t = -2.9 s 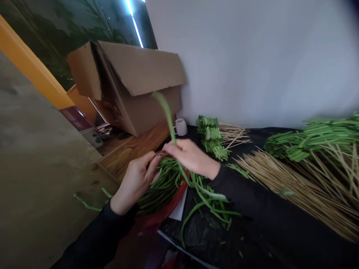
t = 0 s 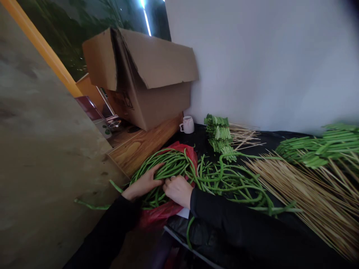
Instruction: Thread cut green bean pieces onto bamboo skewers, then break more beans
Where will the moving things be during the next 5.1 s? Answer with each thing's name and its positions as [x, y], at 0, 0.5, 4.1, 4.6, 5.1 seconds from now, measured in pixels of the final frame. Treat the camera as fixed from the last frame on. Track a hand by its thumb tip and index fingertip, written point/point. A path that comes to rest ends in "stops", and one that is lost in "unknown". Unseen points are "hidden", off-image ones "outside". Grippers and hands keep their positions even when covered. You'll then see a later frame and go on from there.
bundle of long green beans: [158, 164] [161, 165] hidden hidden [161, 174]
red plastic bag: [161, 212] [166, 201] hidden hidden [175, 181]
few long green beans: hidden hidden outside [343, 138] [287, 177]

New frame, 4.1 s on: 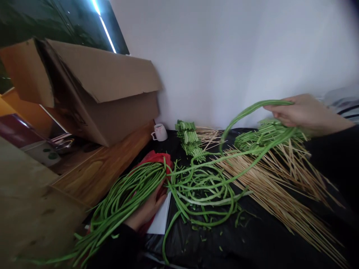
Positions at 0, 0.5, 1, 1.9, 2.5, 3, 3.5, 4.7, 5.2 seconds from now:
bundle of long green beans: hidden hidden [126, 195] [107, 208] [107, 208] [107, 208] [107, 208] [127, 184] [125, 184]
red plastic bag: hidden hidden [147, 198] outside outside outside outside [141, 222] [136, 227]
few long green beans: [283, 106] [269, 131] [242, 168] [238, 168] stops
right hand: [260, 108]/[271, 117] [251, 120]/[256, 136] [209, 217]/[205, 203] [187, 203]/[189, 199] [126, 197]/[129, 200] [107, 201]/[108, 205] unknown

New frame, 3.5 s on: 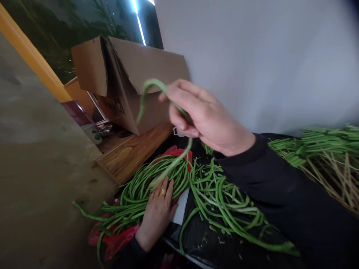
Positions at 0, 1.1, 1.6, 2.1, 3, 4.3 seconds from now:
bundle of long green beans: [143, 187] [160, 169] [157, 169] [158, 170] [157, 167] [149, 188]
red plastic bag: [121, 238] [162, 206] [157, 209] [158, 207] [150, 199] [163, 195]
left hand: [174, 201]/[173, 182] [159, 173]/[158, 164] [160, 176]/[160, 166] [161, 176]/[160, 166] [141, 179]/[149, 161] [165, 198]/[168, 169]

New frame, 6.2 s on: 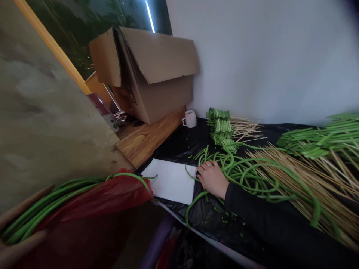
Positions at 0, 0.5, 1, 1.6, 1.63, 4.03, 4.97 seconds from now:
red plastic bag: hidden hidden hidden [166, 187] [166, 187] [169, 163] [169, 163]
long pale green bean: hidden hidden hidden hidden hidden [279, 161] [272, 150]
right hand: [197, 175]/[199, 173] [197, 175]/[199, 173] [197, 175]/[199, 174] [197, 175]/[199, 173] [197, 175]/[199, 173] [282, 168]/[272, 168] [270, 175]/[263, 165]

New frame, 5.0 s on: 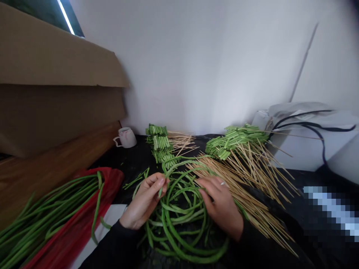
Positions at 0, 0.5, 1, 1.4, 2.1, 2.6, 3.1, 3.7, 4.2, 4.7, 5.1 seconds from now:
long pale green bean: [199, 165] [203, 176] [197, 68] [199, 43] [202, 133] [205, 170] [215, 173] [215, 171] [212, 171] [217, 168] [217, 172]
left hand: [166, 179]/[163, 186] [121, 160]/[122, 164] [140, 171]/[142, 171] [146, 177]/[149, 174] [165, 182]/[170, 178] [169, 182]/[174, 176] [174, 185]/[178, 182] [180, 198]/[183, 200] [176, 200]/[177, 208] [167, 186]/[166, 199] [179, 193]/[179, 185]
right hand: [203, 190]/[196, 182] [216, 196]/[213, 202] [185, 76]/[192, 83] [198, 48]/[200, 57] [201, 112]/[189, 110] [176, 192]/[171, 193] [189, 180]/[187, 187] [181, 192]/[184, 194] [177, 199]/[183, 200] [185, 191]/[187, 195] [189, 183]/[181, 180]

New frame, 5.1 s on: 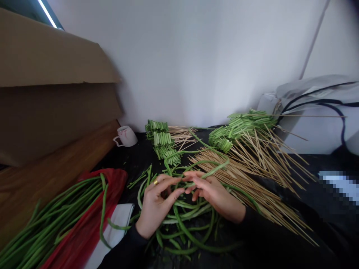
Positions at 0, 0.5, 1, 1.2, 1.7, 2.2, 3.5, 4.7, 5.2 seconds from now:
long pale green bean: [222, 164] [216, 162] [214, 166] [214, 166] [215, 171] [214, 173] [208, 165] [203, 166] [204, 163]
left hand: [183, 190]/[183, 181] [177, 184]/[182, 181] [180, 189]/[184, 184] [179, 189]/[182, 185] [172, 189]/[175, 195] [171, 186]/[164, 199] [180, 188]/[180, 197] [183, 190]/[183, 189] [178, 182]/[173, 178]
right hand: [193, 179]/[184, 176] [197, 173]/[192, 174] [190, 185]/[185, 183] [192, 183]/[185, 180] [192, 182]/[186, 181] [190, 182]/[188, 192] [191, 189]/[188, 189] stops

